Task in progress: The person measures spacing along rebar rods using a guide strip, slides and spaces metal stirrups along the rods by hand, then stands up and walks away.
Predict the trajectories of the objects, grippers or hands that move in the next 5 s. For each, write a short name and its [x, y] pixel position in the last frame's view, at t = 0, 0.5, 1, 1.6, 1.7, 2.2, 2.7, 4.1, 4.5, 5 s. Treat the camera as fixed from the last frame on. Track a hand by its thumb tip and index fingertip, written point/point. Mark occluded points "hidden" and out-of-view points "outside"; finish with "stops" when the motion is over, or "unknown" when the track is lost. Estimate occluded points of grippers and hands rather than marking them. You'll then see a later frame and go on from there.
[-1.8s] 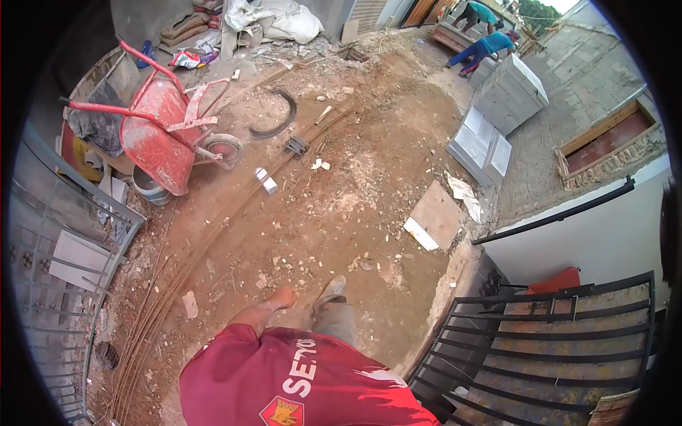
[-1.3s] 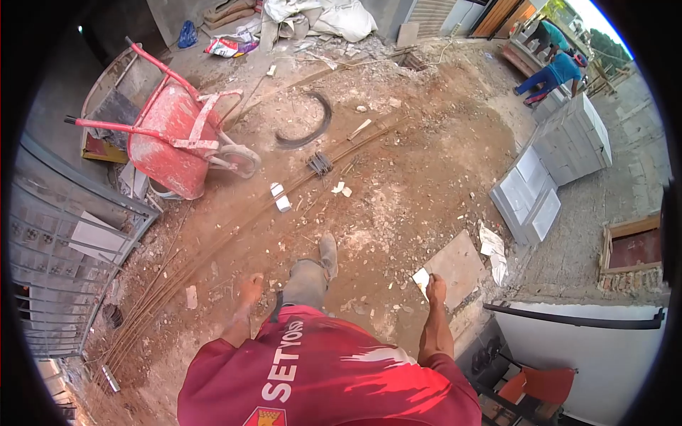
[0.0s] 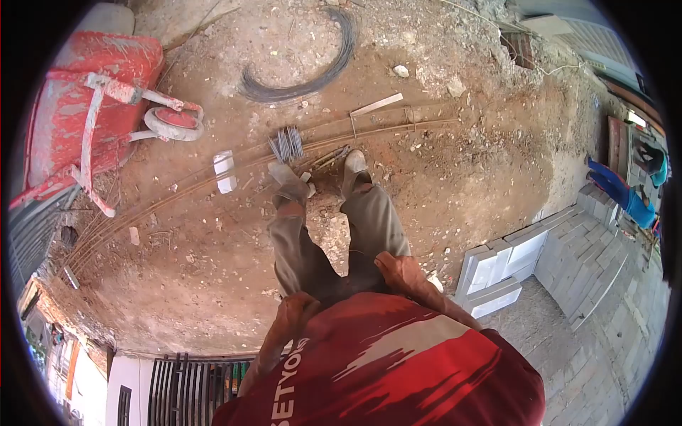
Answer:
single long rebar rod: [245, 163] [245, 163] [235, 160] [240, 150] [241, 149] [237, 153] [238, 154] [246, 151] stops
left hand: [317, 302]/[312, 300] [332, 130]/[328, 118] [349, 119]/[352, 109] [348, 118]/[351, 108] [348, 117]/[351, 108] [349, 120]/[350, 118] [348, 123]/[352, 117] [348, 114]/[344, 116] [350, 118]/[346, 112] [347, 126]/[343, 128]
right hand: [378, 264]/[383, 262] [379, 123]/[380, 125] [364, 111]/[363, 114] [366, 113]/[367, 120] [364, 110]/[366, 118] [365, 116]/[367, 122] [366, 118]/[366, 126] [355, 125]/[355, 123] [377, 127]/[378, 128] [380, 136]/[379, 136]

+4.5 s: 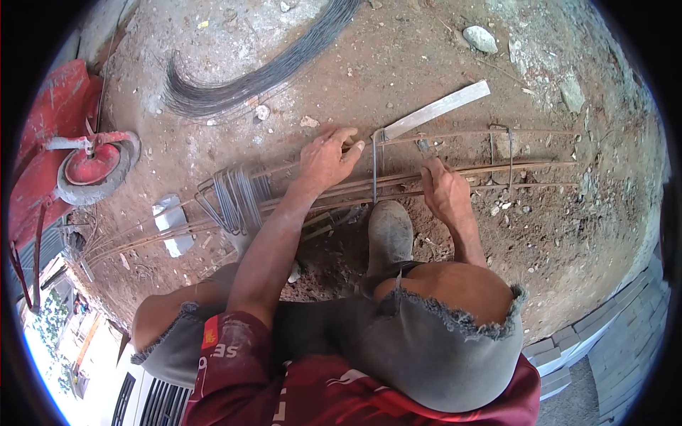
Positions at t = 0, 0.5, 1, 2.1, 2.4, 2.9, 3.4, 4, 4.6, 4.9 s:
bundle of long rebar rods: [190, 229] [190, 229] [190, 229] [179, 240] [183, 239] [178, 239] [178, 242] [185, 240] stops
left hand: [359, 143]/[351, 128] [352, 162]/[345, 165] [152, 161]/[149, 170] [219, 229]/[212, 230] [218, 229]/[216, 230] [198, 230]/[196, 242] [193, 229]/[195, 237] [182, 249]/[170, 252] [183, 241]/[174, 247] [191, 233]/[184, 228]
right hand: [423, 169]/[428, 169] [428, 193]/[428, 191] [258, 102]/[275, 93] [270, 170]/[271, 160] [259, 186]/[264, 170] [177, 210]/[182, 203] [173, 197]/[179, 191] [176, 214]/[182, 205] [176, 211]/[182, 199] [189, 152]/[200, 136]

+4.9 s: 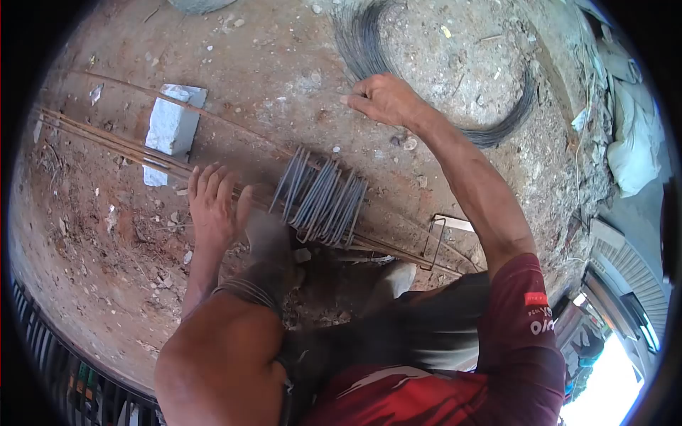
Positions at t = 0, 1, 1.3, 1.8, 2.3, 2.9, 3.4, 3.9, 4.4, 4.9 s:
single metal stirrup: [435, 242] [435, 242] [435, 242] [435, 242] [440, 246] [442, 243] [446, 243] [439, 246] [460, 236] [460, 236]
single long rebar rod: [245, 130] [245, 130] [287, 147] [304, 161] [314, 166] [306, 163] [310, 155] [252, 138] [279, 145] [267, 141]
bundle of long rebar rods: [179, 169] [179, 169] [179, 169] [187, 173] [188, 171] [202, 176] [212, 177] [231, 183] stops
left hand: [245, 186]/[234, 169] [264, 224]/[266, 189] [398, 231]/[408, 205] [426, 232]/[414, 225] [435, 232]/[426, 221] [436, 235]/[446, 217] [440, 233]/[451, 219] [436, 232]/[443, 216] [294, 190]/[279, 185] [342, 204]/[332, 193]
right hand: [344, 103]/[368, 105] [459, 192]/[466, 195] [473, 245]/[473, 248] [437, 283]/[439, 277] [427, 270]/[431, 265] [425, 259]/[428, 262] [423, 260]/[427, 263] [443, 246]/[442, 245] [438, 228]/[442, 229] [389, 229]/[391, 224]

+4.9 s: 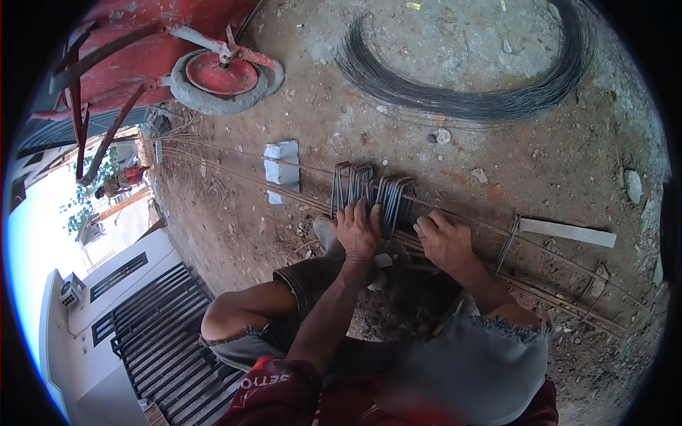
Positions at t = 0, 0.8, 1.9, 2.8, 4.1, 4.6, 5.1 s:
left hand: [379, 209]/[365, 200] [342, 194]/[343, 205] [355, 224]/[353, 215] [365, 206]/[359, 216] [360, 194]/[357, 193] [353, 209]/[342, 193] [354, 199]/[339, 184]
right hand: [417, 230]/[425, 226] [412, 204]/[419, 204] stops

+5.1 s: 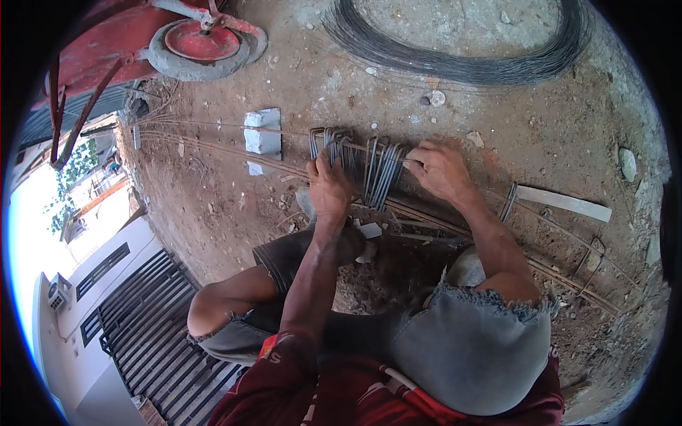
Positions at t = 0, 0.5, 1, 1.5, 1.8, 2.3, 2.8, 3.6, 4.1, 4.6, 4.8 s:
left hand: [342, 162]/[326, 146] [337, 167]/[317, 153] [342, 168]/[336, 158] [359, 187]/[361, 180] [359, 202]/[359, 202] [334, 192]/[341, 195] [345, 184]/[342, 187] [345, 179]/[341, 186] [352, 173]/[345, 179] [347, 176]/[340, 188] [344, 171]/[334, 172]
right hand: [409, 164]/[412, 161] [407, 165]/[410, 158] [392, 184]/[392, 176] [361, 171]/[368, 180] [366, 166]/[371, 177] [368, 156]/[367, 155] [356, 196]/[360, 193] [358, 198]/[361, 189] [355, 192]/[359, 190] stops

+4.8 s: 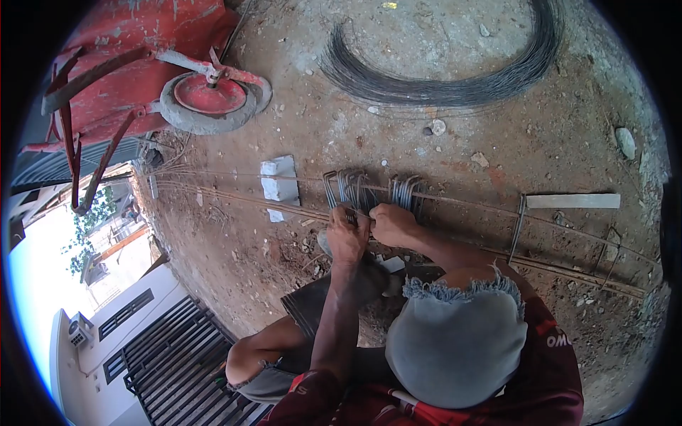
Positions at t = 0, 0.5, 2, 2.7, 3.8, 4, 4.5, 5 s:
single long rebar rod: [310, 179] [310, 179] [310, 179] [310, 179] [306, 182] [306, 181] [308, 179] [332, 188]
bundle of long rebar rods: [297, 211] [299, 212] [299, 212] [299, 212] [299, 212] [301, 214] [298, 216] [313, 222]
left hand: [361, 211]/[352, 213] [357, 199]/[340, 184] [360, 193]/[350, 191] [369, 201]/[358, 191] [407, 241]/[383, 225] [451, 258]/[443, 231] [441, 254]/[434, 238] [478, 231]/[473, 205]
right hand: [374, 226]/[375, 227] [380, 181]/[383, 180] [373, 178]/[364, 171] [384, 179]/[377, 176] [440, 211]/[443, 206] [441, 194]/[444, 184] [442, 196]/[445, 177] [545, 231]/[555, 229]

